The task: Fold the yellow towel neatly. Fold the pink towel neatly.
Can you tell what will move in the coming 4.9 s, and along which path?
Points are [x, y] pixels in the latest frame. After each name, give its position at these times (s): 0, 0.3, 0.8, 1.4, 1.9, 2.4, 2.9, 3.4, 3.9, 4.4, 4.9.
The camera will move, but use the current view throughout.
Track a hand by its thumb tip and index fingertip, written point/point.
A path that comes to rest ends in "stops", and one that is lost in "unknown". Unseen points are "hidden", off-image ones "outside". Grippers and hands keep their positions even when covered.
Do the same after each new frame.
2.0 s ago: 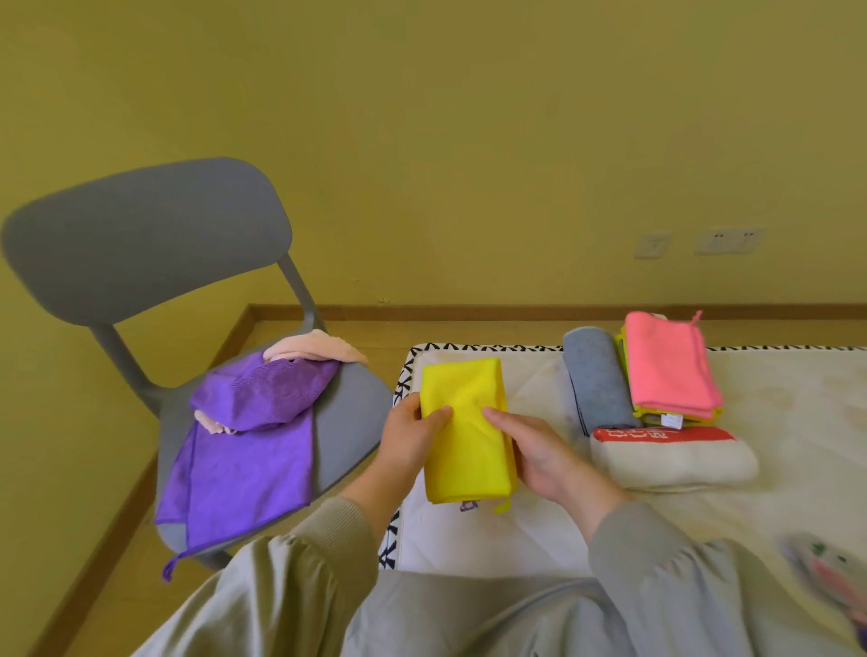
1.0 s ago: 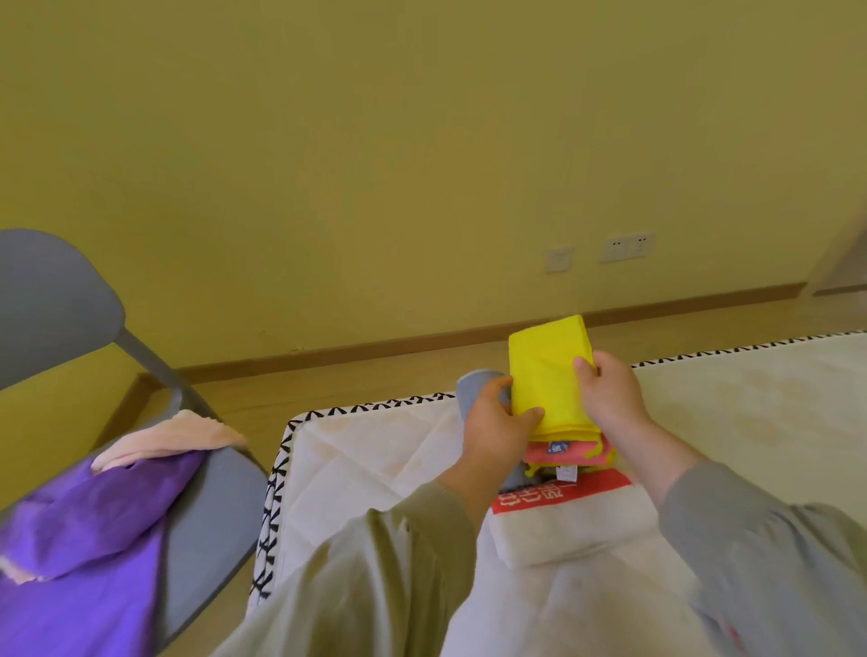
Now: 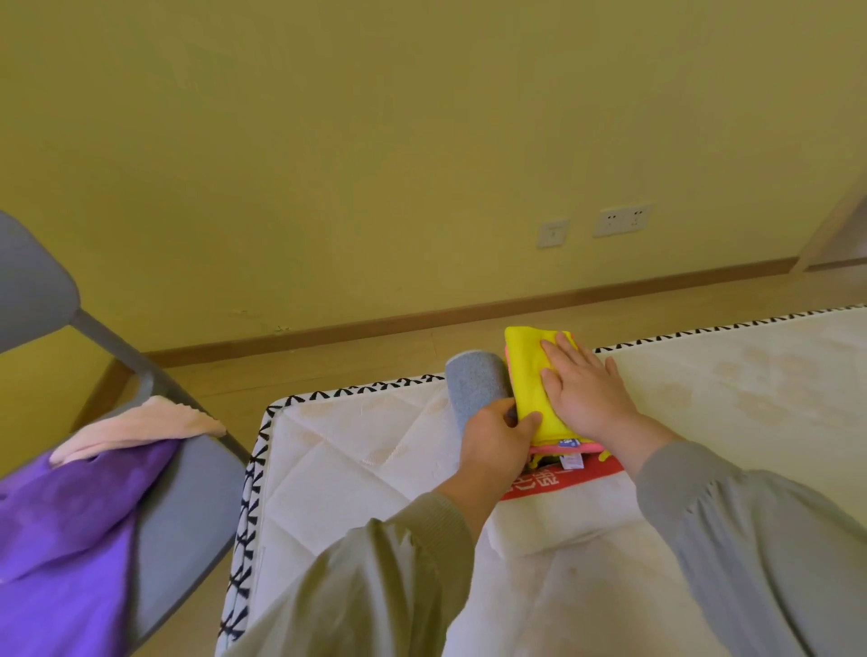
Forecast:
folded yellow towel: [539, 383] [543, 376] [548, 356] stops
pale pink towel with scalloped edges: [138, 427] [138, 427] [138, 427] [138, 427] [138, 427] [138, 427] [130, 442] [151, 407] [138, 450] [75, 461] outside
left hand: [537, 409]/[536, 409] [499, 407]/[518, 419] [324, 435]/[339, 415] [36, 599]/outside [88, 568]/[100, 529] [45, 571]/[49, 569] [76, 571]/[59, 563] [54, 562]/[63, 560] [43, 519]/outside outside unknown
right hand: [544, 367]/[544, 338] [548, 350]/[555, 329] [377, 398]/[389, 372] [96, 543]/[120, 492] [71, 508]/[99, 451] [102, 542]/[90, 506] [82, 490]/[90, 458] [126, 398]/[130, 398] [75, 418]/[61, 419] outside unknown

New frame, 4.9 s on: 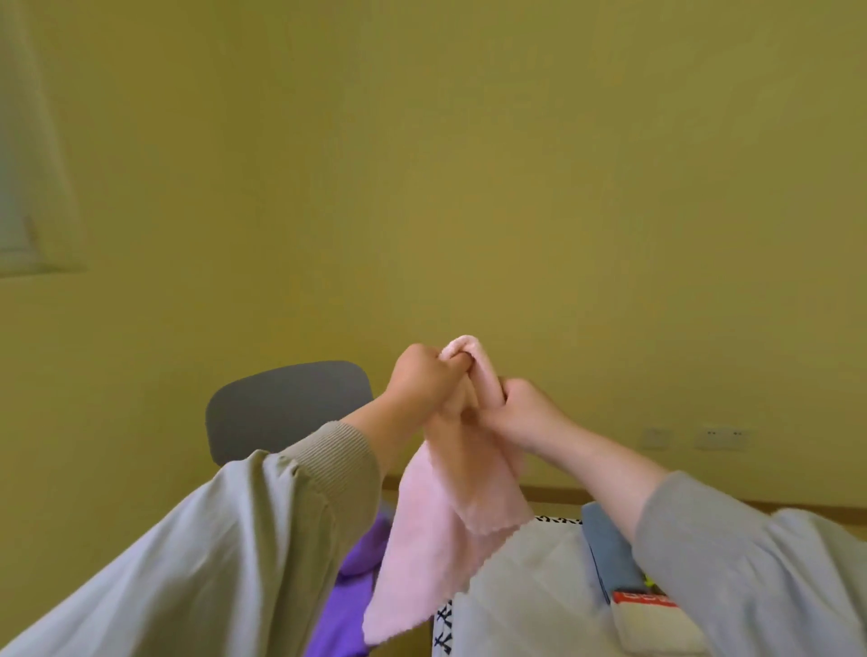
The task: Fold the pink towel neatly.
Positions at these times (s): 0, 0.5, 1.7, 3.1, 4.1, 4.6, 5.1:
pale pink towel with scalloped edges: [454, 488] [481, 444] [433, 458] [446, 465] [476, 594] [478, 582] [492, 615]
left hand: [462, 354]/[450, 379] [473, 343]/[448, 348] [348, 375]/[322, 388] [300, 406]/[318, 406] [370, 457]/[371, 474] [389, 477]/[390, 491] [376, 552]/[383, 560]
right hand: [463, 408]/[465, 408] [461, 357]/[465, 351] [517, 336]/[516, 343] [563, 365]/[564, 376] [557, 459]/[566, 468] [543, 473]/[545, 481] [564, 553]/[557, 560]

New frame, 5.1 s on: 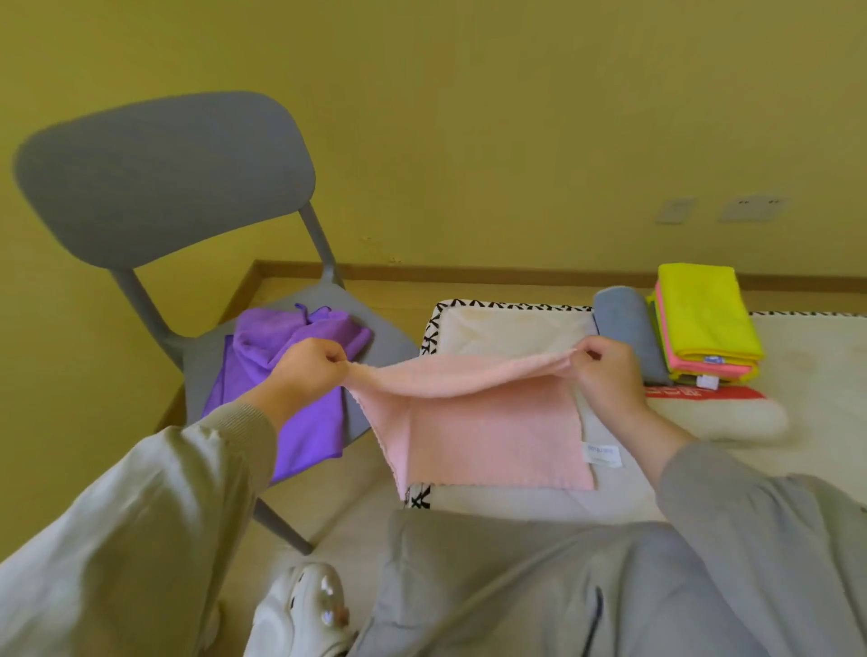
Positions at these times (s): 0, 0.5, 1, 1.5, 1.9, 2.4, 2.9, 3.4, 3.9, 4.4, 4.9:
pale pink towel with scalloped edges: [481, 420] [477, 427] [508, 436] [505, 431] [475, 413] [472, 369] [376, 385] [438, 360] [467, 422] [434, 428] [404, 413]
left hand: [335, 369]/[344, 377] [358, 470]/[357, 468] [484, 432]/[489, 398] [490, 422]/[487, 385] [469, 345]/[464, 301] [423, 225]/[423, 256] [244, 40]/[210, 129] [141, 168]/[200, 136] [145, 195]/[166, 158] [139, 212]/[143, 164] [170, 193]/[155, 199]
right hand: [579, 360]/[569, 368] [579, 469]/[578, 481] [572, 414]/[587, 412] [553, 393]/[548, 388] [502, 368]/[490, 365] [470, 266]/[461, 255] [524, 234]/[591, 200] [512, 35]/outside outside [529, 75]/[576, 26] [552, 158]/[555, 114]

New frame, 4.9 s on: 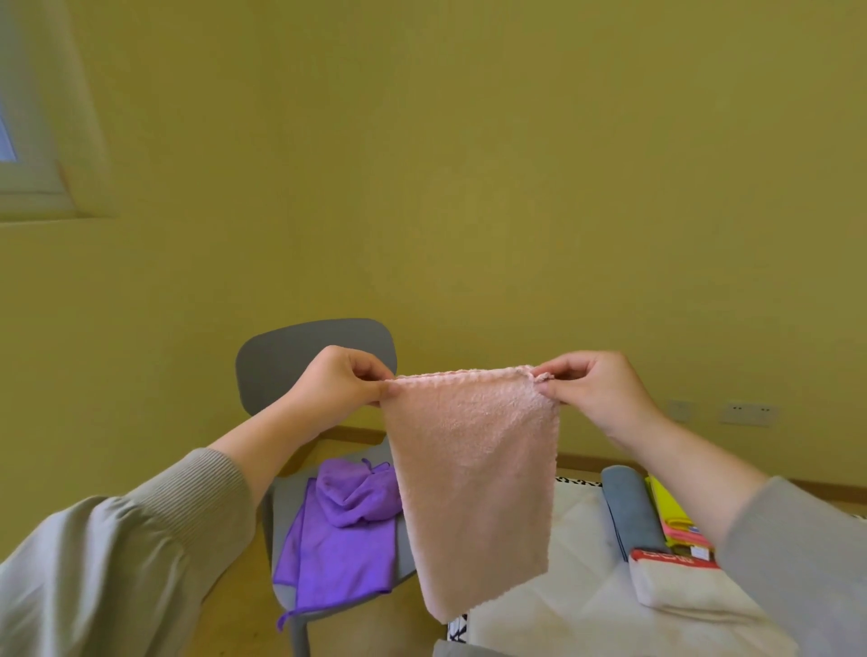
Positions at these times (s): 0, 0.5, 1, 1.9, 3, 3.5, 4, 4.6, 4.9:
pale pink towel with scalloped edges: [474, 484] [469, 502] [468, 477] [507, 492] [542, 501] [529, 571] [527, 593] [531, 577] [532, 584]
left hand: [396, 389]/[390, 391] [382, 385]/[383, 389] [390, 372]/[387, 376] [426, 392]/[430, 400] [487, 489]/[496, 493] [493, 535]/[505, 543] [482, 505]/[483, 487] [518, 513]/[515, 485] [518, 524]/[515, 496]
right hand: [533, 387]/[529, 377] [534, 390]/[538, 383] [543, 378]/[550, 372] [567, 395]/[560, 390] [590, 499]/[581, 499] [567, 559]/[579, 574] [555, 515]/[561, 521] [568, 508]/[572, 511] [569, 516]/[571, 523]

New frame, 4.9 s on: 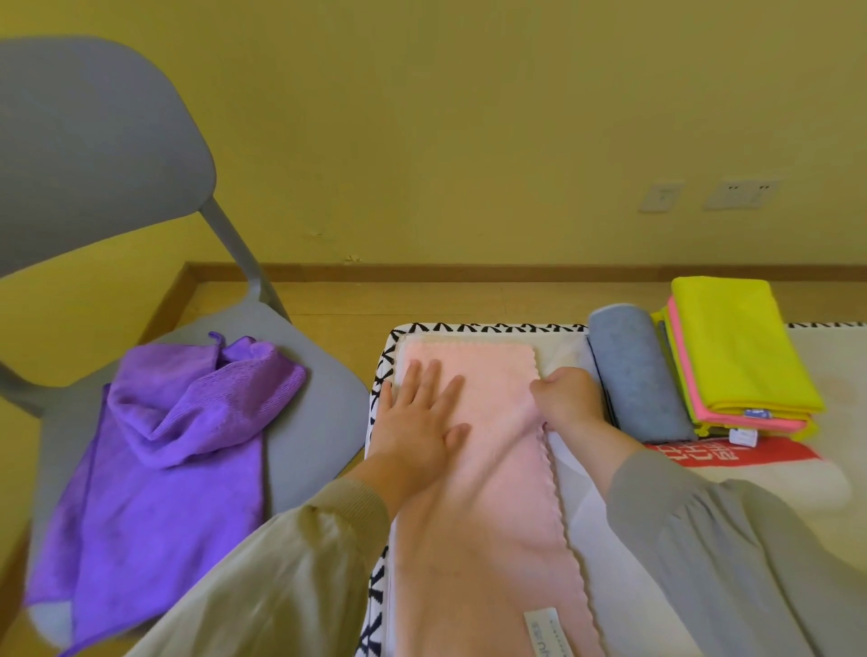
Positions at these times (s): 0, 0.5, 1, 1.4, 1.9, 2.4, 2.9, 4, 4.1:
pale pink towel with scalloped edges: [485, 499] [484, 495] [485, 499] [484, 507] [479, 516] [480, 514] [481, 514] stops
left hand: [463, 415]/[458, 369] [462, 424]/[458, 374] [458, 425]/[454, 375] [458, 425]/[452, 372] [458, 427]/[450, 376] [460, 422]/[452, 372] [459, 422]/[451, 373] [414, 374]/[395, 342] [415, 361]/[390, 338]
right hand: [538, 387]/[543, 402] [528, 351]/[518, 346] [535, 354]/[520, 350] [515, 335]/[526, 337] [518, 431]/[549, 450] [546, 437]/[567, 455] [545, 486]/[570, 499] [518, 387]/[533, 407] [514, 369]/[525, 381]

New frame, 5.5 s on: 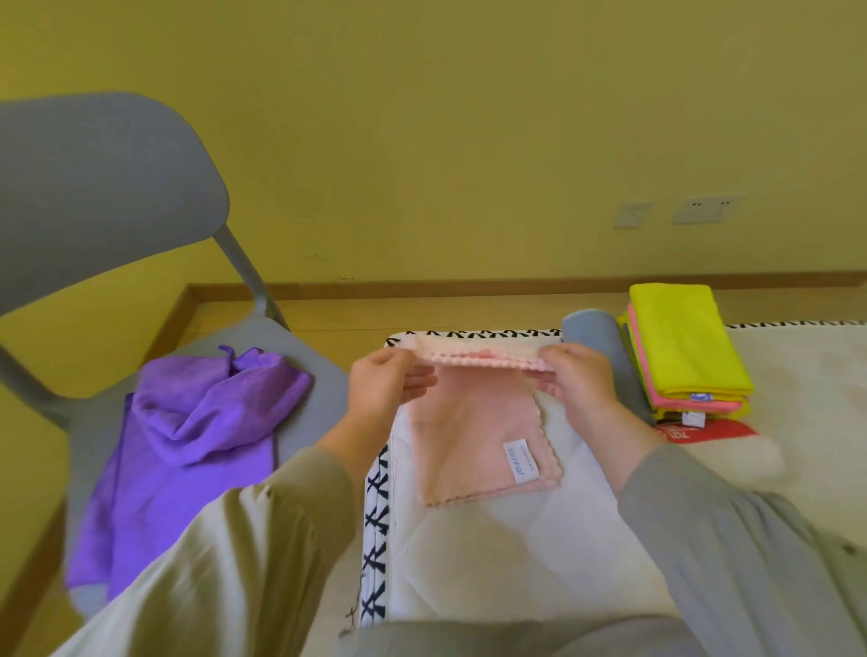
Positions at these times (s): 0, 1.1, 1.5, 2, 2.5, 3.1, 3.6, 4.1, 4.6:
pale pink towel with scalloped edges: [480, 417] [479, 433] [481, 434] [484, 462] [480, 459] [479, 461] [477, 460] [478, 453] [477, 423]
left hand: [408, 359]/[422, 361] [427, 492]/[441, 482] [428, 476]/[410, 447] [454, 424]/[454, 381] [457, 430]/[447, 386] [434, 416]/[417, 374] [428, 427]/[408, 419] [420, 428]/[409, 419] [417, 413]/[419, 403]
right hand: [538, 359]/[539, 356] [553, 459]/[547, 457] [543, 467]/[552, 463] [505, 415]/[496, 382] [501, 431]/[503, 389] [497, 405]/[517, 363] [503, 408]/[522, 413] [525, 432]/[531, 431] [529, 417]/[526, 407]

